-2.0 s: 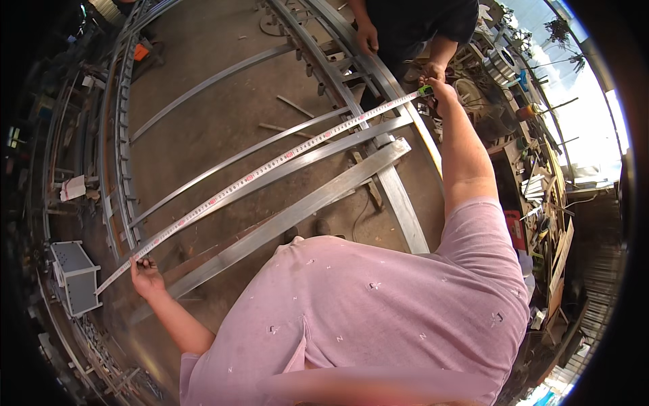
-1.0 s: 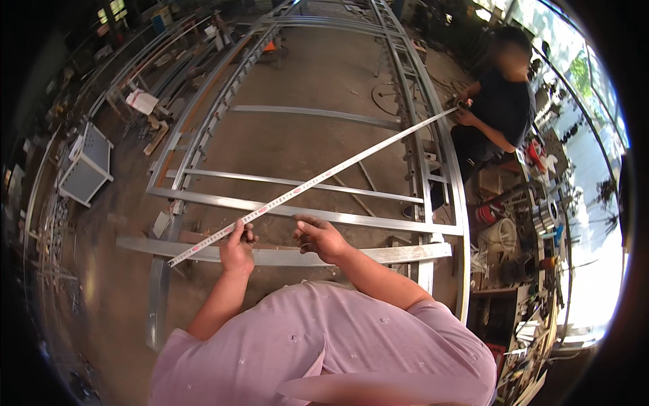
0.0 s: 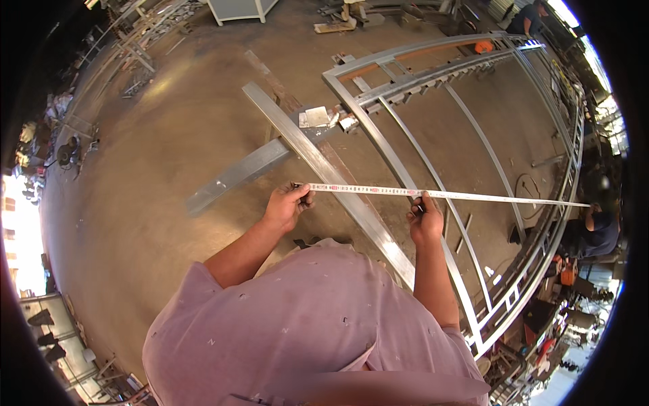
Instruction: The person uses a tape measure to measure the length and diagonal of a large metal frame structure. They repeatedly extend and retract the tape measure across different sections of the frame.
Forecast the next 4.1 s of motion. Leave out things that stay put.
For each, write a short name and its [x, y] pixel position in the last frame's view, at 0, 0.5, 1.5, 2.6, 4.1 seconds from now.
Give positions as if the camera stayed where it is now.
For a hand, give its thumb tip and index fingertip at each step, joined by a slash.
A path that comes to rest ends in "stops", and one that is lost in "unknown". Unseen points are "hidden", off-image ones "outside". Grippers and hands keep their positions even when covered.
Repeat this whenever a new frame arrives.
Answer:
tape measure with long white blade: [431, 194] [449, 178] [429, 78] [443, 77] [445, 79]
left hand: [306, 185]/[307, 186] [318, 152]/[318, 153] [320, 82]/[319, 83] [320, 88]/[318, 88] [319, 87]/[316, 88]
right hand: [427, 192]/[422, 195] [437, 177]/[433, 179] [361, 248]/[394, 249] [354, 239]/[390, 246] [353, 236]/[389, 245]

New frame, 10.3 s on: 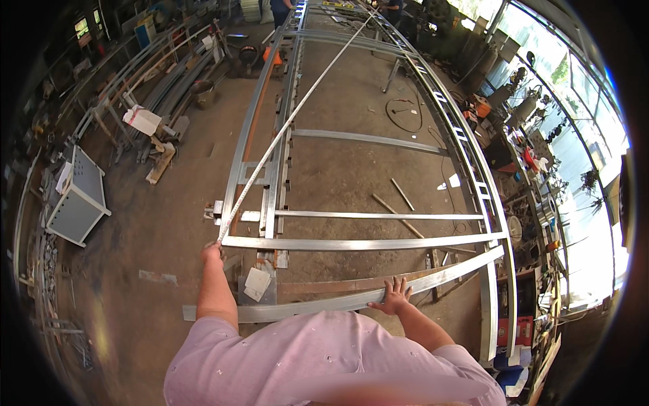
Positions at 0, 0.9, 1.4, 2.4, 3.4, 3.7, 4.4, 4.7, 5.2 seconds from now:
tape measure with long white blade: [287, 122] [379, 119] [459, 172] [486, 191] [484, 184] [482, 182] [476, 182] [473, 179] [472, 177]
left hand: [218, 241]/[217, 242] [327, 228]/[328, 233] [436, 260]/[435, 261] [490, 239]/[488, 242] [490, 225]/[490, 227] stops

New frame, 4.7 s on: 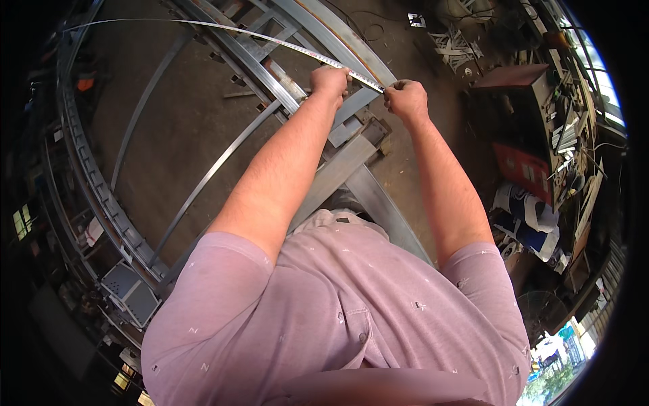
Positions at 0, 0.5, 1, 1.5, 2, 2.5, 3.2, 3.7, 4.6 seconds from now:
tape measure with long white blade: [238, 29] [235, 28] [209, 21] [178, 19] [175, 16] stops
left hand: [348, 70]/[349, 74] [349, 67]/[349, 72] [319, 94]/[316, 98] [233, 226]/[227, 229] [253, 252]/[230, 254] stops
right hand: [391, 91]/[390, 95] [390, 89]/[390, 94] [391, 88]/[392, 94] [391, 81]/[391, 85] [395, 75]/[397, 80] stops

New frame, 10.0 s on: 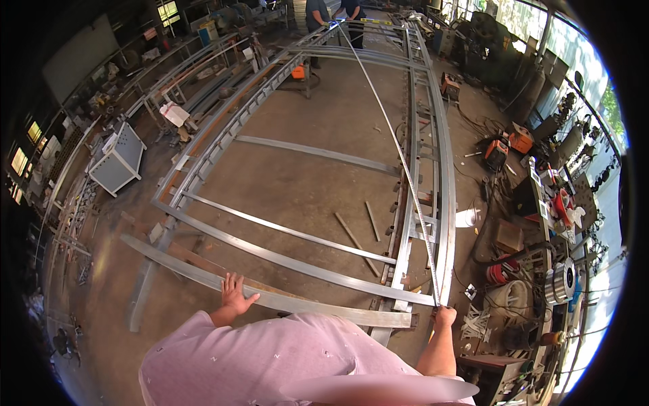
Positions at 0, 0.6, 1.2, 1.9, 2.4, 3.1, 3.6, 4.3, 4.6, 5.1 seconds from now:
tape measure with long white blade: [400, 152] [399, 150] [396, 144] [394, 142] [394, 141] [397, 140] [394, 133] [395, 141] stops
right hand: [440, 306]/[437, 308] [445, 306]/[444, 307] [446, 306]/[448, 307] [446, 305]/[451, 307] [446, 305]/[450, 306] [450, 305]/[453, 305] [452, 302]/[454, 304] [449, 305]/[452, 306] stops

